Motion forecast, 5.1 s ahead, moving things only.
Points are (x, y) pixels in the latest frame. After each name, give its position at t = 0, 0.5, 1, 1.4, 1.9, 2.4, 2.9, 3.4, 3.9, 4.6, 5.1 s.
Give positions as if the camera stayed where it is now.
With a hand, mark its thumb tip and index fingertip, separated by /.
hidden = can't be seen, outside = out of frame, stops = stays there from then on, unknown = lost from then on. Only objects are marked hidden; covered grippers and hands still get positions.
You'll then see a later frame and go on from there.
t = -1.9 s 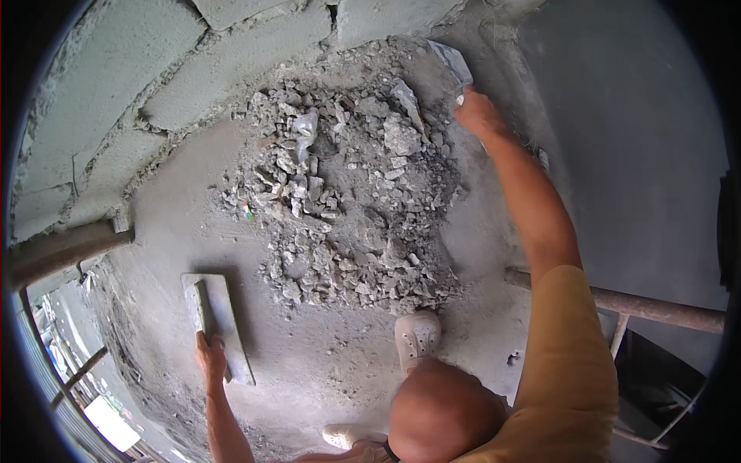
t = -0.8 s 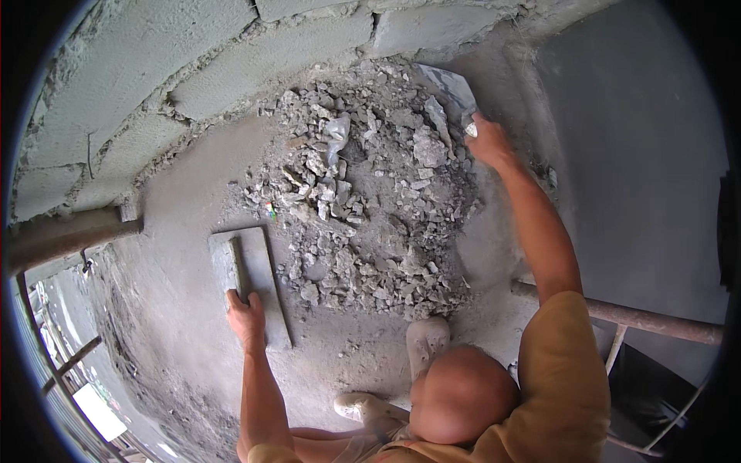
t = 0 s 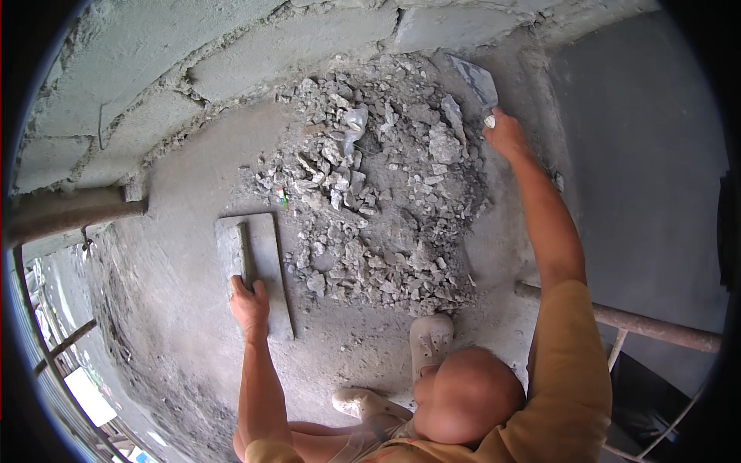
pointed trowel with white handle: (478, 83) (461, 86) (479, 83) (471, 75) (457, 76) (457, 80) (435, 82) (456, 64) (434, 71) (414, 137) (460, 94)
pile of concrete rubble: (376, 189) (375, 188) (376, 192) (376, 192) (375, 190) (378, 192) (375, 192) (377, 194) (374, 195) (370, 212) (378, 214)
right hand: (487, 129)/(494, 109) (480, 131)/(481, 112) (504, 133)/(501, 111) (500, 113)/(500, 91) (473, 119)/(480, 101) (474, 124)/(479, 105) (466, 125)/(465, 106) (490, 95)/(487, 76) (466, 108)/(464, 91) (459, 177)/(452, 161) (500, 141)/(492, 126)

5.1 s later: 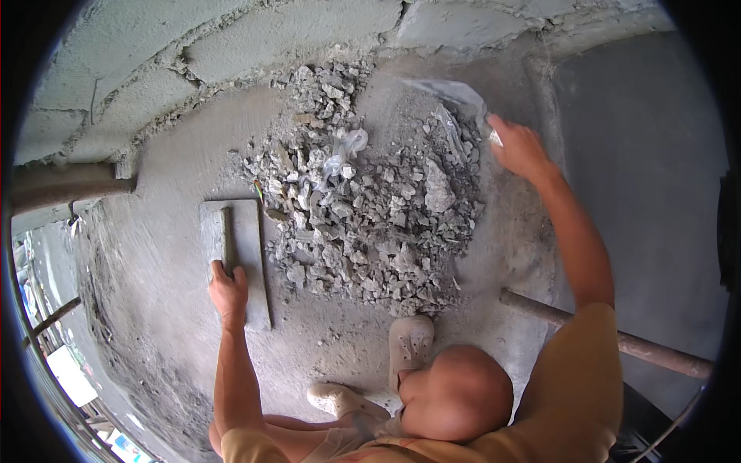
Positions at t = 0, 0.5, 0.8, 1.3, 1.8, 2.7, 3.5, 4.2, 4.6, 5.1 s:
pointed trowel with white handle: (459, 94) (433, 81) (436, 80) (421, 83) (431, 75) (358, 54) (405, 119) (259, 85) (311, 88) (282, 81)
pile of concrete rubble: (365, 208) (362, 209) (362, 209) (362, 209) (362, 209) (358, 203) (353, 219) (345, 217) stops
right hand: (496, 144)/(489, 128) (456, 133)/(456, 119) (449, 132)/(456, 119) (445, 135)/(446, 121) (458, 125)/(458, 109) (411, 85)/(401, 72) (451, 155)/(445, 143) (305, 79)/(293, 78) (364, 96)/(352, 90) (332, 86)/(320, 82)

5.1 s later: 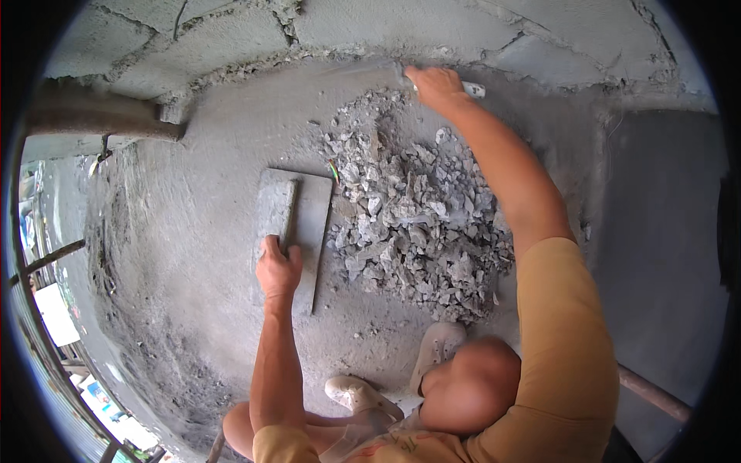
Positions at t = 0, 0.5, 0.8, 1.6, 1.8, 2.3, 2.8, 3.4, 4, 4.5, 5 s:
pointed trowel with white handle: (375, 65) (397, 59) (429, 79) (371, 53) (384, 54) (378, 51) (366, 62) (383, 51) (391, 64) (428, 65) (469, 97)
right hand: (426, 85)/(413, 78) (448, 80)/(435, 72) (473, 105)/(460, 93) (425, 83)/(413, 67) (429, 84)/(417, 69) (429, 82)/(420, 69) (425, 85)/(414, 72) (432, 82)/(426, 70) (438, 83)/(431, 72) (470, 97)/(462, 83) (507, 125)/(499, 110)

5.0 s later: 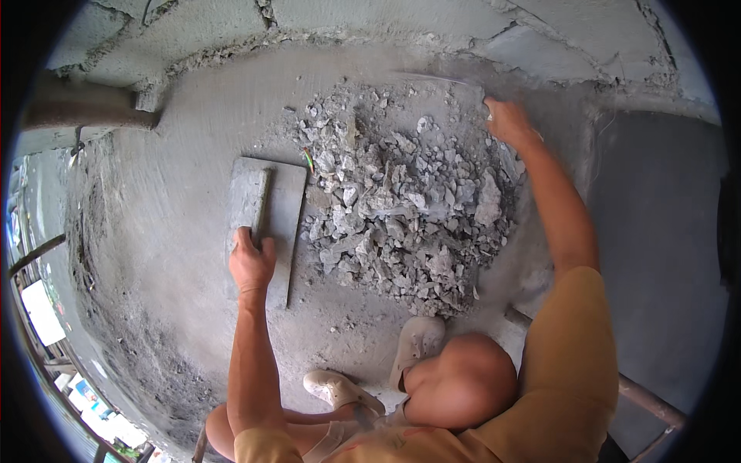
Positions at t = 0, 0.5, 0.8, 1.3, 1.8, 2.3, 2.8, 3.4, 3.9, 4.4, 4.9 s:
pointed trowel with white handle: (456, 83) (410, 57) (316, 85) (417, 91) (399, 140) (453, 180) (527, 114) (455, 192) (462, 76) (431, 173) (288, 118)
rectangular plastering float: (266, 229) (266, 228) (267, 227) (237, 286) (278, 210) (313, 267) (314, 262) (320, 269) (244, 258) (238, 241) (244, 228)
pile of concrete rubble: (401, 200) (403, 200) (406, 211) (413, 227) (408, 226) (421, 238) (417, 224) (412, 241) (411, 240) (399, 241) (399, 242)
left hand: (262, 238)/(252, 233) (264, 236)/(253, 234) (263, 234)/(252, 231) (220, 284)/(229, 293) (253, 185)/(287, 192) (298, 241)/(311, 262) (297, 239)/(310, 254) (307, 245)/(313, 270) (224, 238)/(246, 254) (211, 228)/(235, 228) (218, 212)/(240, 223)
right hand: (495, 113)/(487, 98) (458, 99)/(447, 82) (383, 101)/(365, 94) (467, 132)/(458, 116) (452, 174)/(442, 163) (503, 224)/(497, 212) (527, 168)/(531, 155) (482, 245)/(481, 231) (494, 121)/(491, 106) (484, 206)/(482, 191) (353, 137)/(341, 128)

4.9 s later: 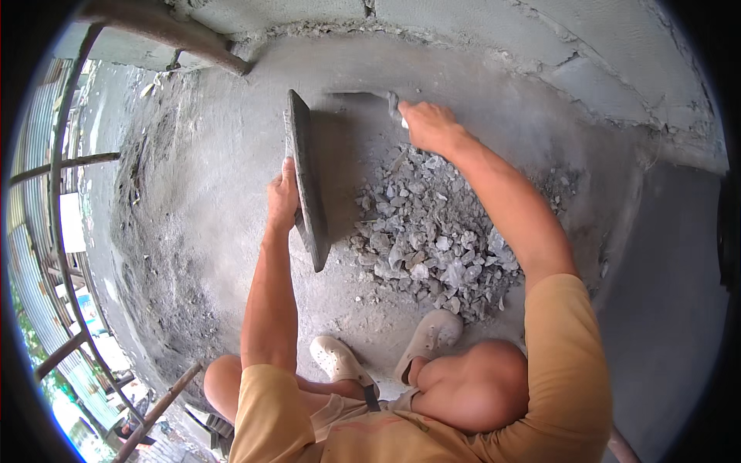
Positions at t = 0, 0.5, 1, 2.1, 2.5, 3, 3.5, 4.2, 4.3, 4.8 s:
pointed trowel with white handle: (370, 96) (473, 81) (488, 120) (495, 155) (477, 139) (484, 104) (442, 159) (600, 193) (588, 189) (520, 220)
rectangular plastering float: (306, 181) (320, 183) (324, 187) (324, 187) (324, 188) (340, 181) (335, 182) (384, 148) (394, 151) (420, 189)
left hand: (287, 159)/(302, 177) (305, 158)/(313, 183) (310, 162)/(320, 184) (309, 160)/(316, 185) (311, 161)/(318, 184) (321, 159)/(329, 186) (317, 156)/(333, 172) (387, 118)/(368, 141) (402, 119)/(381, 142) (440, 159)/(412, 169)
right hand: (423, 127)/(414, 117) (504, 134)/(503, 117) (514, 178)/(517, 163) (528, 206)/(529, 190) (514, 201)/(516, 185) (519, 148)/(519, 131) (495, 190)/(492, 175) (585, 236)/(597, 224) (579, 236)/(587, 224) (514, 279)/(519, 264)

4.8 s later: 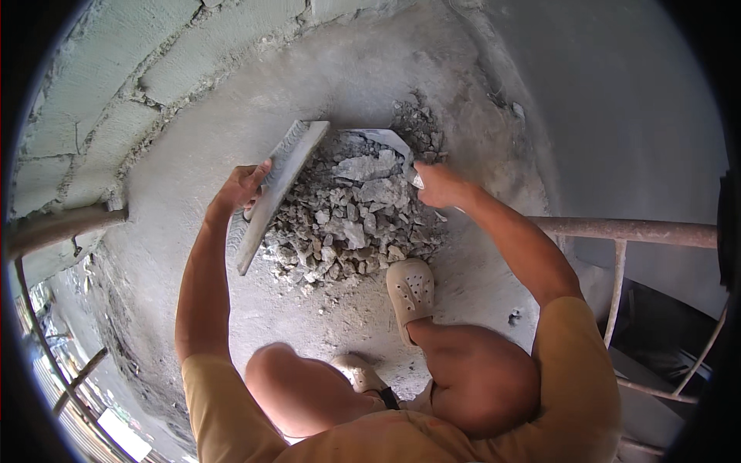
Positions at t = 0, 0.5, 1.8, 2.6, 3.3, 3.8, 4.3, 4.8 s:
pointed trowel with white handle: (384, 140) (375, 230) (380, 237) (340, 160) (427, 183) (428, 232) (460, 229) (458, 328)
rectangular plastering float: (279, 193) (293, 261) (212, 302) (216, 310) (257, 349) (318, 390) (404, 436) outside
pile of concrete rubble: (351, 208) (339, 271) (322, 272) (329, 261) (327, 273) (328, 264) (334, 268) (334, 268)
left hand: (269, 160)/(264, 185) (284, 238)/(279, 241) (195, 299)/(210, 308) (198, 299)/(214, 310) (232, 339)/(251, 349) (289, 395)/(313, 385) (378, 444)/(401, 437) outside
right hand: (425, 188)/(420, 173) (411, 270)/(410, 252) (435, 273)/(432, 260) (396, 197)/(391, 181) (459, 239)/(463, 221) (442, 287)/(447, 269) (500, 279)/(499, 247) (507, 352)/(509, 333)

